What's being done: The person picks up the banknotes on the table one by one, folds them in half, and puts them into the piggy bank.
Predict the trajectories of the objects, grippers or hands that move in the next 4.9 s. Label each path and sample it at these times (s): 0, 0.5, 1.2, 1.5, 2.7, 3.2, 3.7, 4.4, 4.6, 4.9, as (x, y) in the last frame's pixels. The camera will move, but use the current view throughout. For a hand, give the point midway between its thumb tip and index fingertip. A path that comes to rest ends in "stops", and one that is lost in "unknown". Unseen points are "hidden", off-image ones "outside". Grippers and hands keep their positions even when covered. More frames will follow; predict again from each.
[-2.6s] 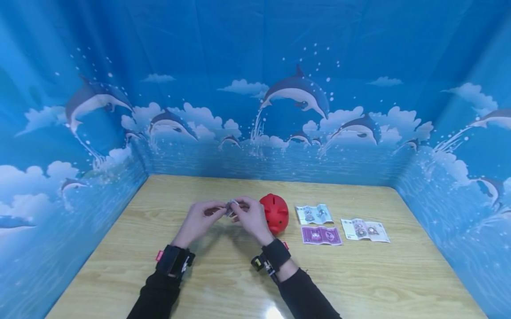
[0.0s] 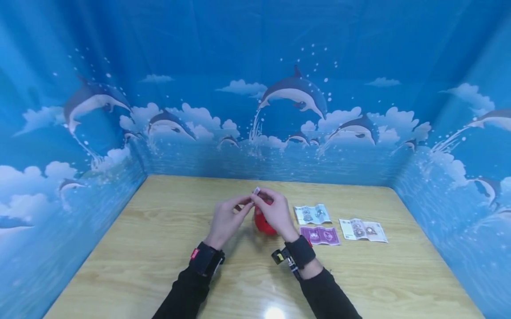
folded grayish banknote: (255, 192) (270, 190) (271, 192) (272, 193) (272, 194) (271, 196) hidden hidden hidden hidden
left hand: (252, 201) (269, 195) (275, 203) stops
right hand: (251, 194) (266, 189) (270, 193) (269, 194) (268, 197) stops

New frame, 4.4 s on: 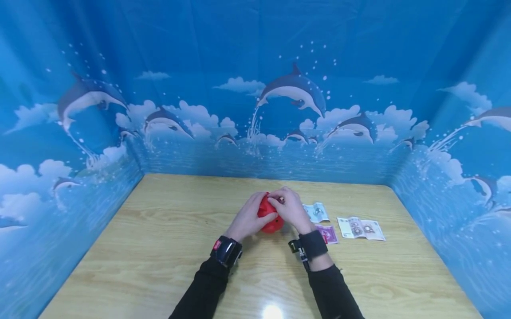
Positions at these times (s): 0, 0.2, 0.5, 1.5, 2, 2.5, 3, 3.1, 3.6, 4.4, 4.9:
purple banknote: (327, 235) (327, 235) (327, 235) (327, 235) (327, 235) (327, 235) (327, 235) (322, 233) (320, 233) (314, 219) (314, 212)
left hand: (273, 204) (273, 203) (273, 203) (271, 203) (270, 204) (282, 200) (309, 228) (314, 234) (312, 250) (307, 226) (304, 211)
right hand: (267, 198) (267, 198) (267, 198) (275, 200) (296, 207) (319, 219) (319, 229) (319, 231) (319, 234) (315, 219) (307, 207)

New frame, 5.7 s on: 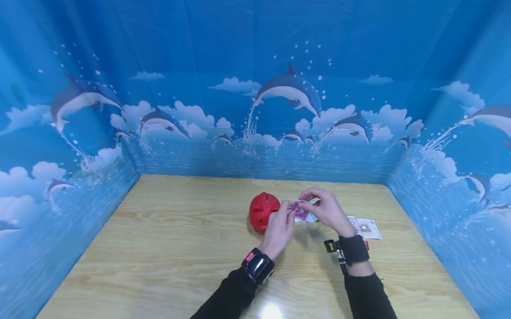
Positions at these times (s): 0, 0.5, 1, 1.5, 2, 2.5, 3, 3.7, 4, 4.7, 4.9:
purple banknote: (301, 211) (299, 206) (299, 204) (298, 204) (299, 198) (296, 197) (285, 202) (277, 201) (274, 202) (268, 193) (265, 190)
left hand: (294, 209) (292, 205) (292, 203) (292, 202) (299, 203) (298, 206) (285, 206) (277, 203) (273, 201) (266, 198) (262, 196)
right hand: (298, 202) (297, 199) (297, 199) (294, 199) (294, 197) (291, 196) (281, 196) (278, 198) (274, 196) (265, 184) (261, 186)

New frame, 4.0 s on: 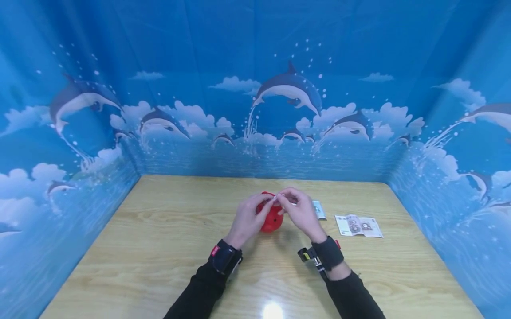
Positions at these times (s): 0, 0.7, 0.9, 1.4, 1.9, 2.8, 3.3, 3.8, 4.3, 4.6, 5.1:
purple banknote: (275, 201) (269, 192) (267, 189) (268, 191) (270, 189) (270, 191) (270, 193) hidden hidden hidden hidden
left hand: (274, 200) (267, 197) (263, 195) (268, 196) (267, 199) (268, 204) stops
right hand: (275, 196) (267, 184) (262, 185) (265, 187) (267, 188) (266, 193) (266, 195) stops

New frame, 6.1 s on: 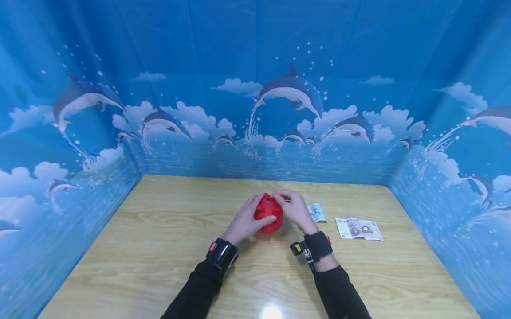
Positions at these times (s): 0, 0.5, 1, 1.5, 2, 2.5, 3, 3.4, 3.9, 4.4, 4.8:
light blue banknote: (315, 213) (315, 213) (315, 213) (306, 213) (317, 222) (320, 231) (325, 229) (325, 222) (328, 205) stops
left hand: (270, 205) (269, 206) (274, 209) (294, 219) (306, 234) (306, 243) (302, 245) (302, 238) (296, 211) (287, 201) (283, 198)
right hand: (271, 195) (289, 198) (308, 206) (306, 212) (310, 220) (311, 223) (310, 218) (310, 211) (305, 198) (301, 194) (295, 193)

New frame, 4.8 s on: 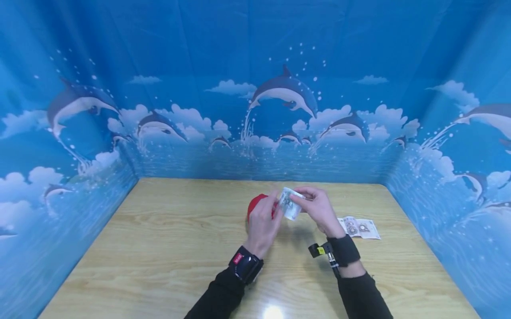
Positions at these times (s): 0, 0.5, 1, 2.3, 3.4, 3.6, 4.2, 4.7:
light blue banknote: (291, 204) (285, 195) (283, 195) (265, 198) stops
left hand: (279, 199) (286, 202) (282, 199) (265, 198) stops
right hand: (290, 193) (290, 186) (285, 193) (266, 193) stops

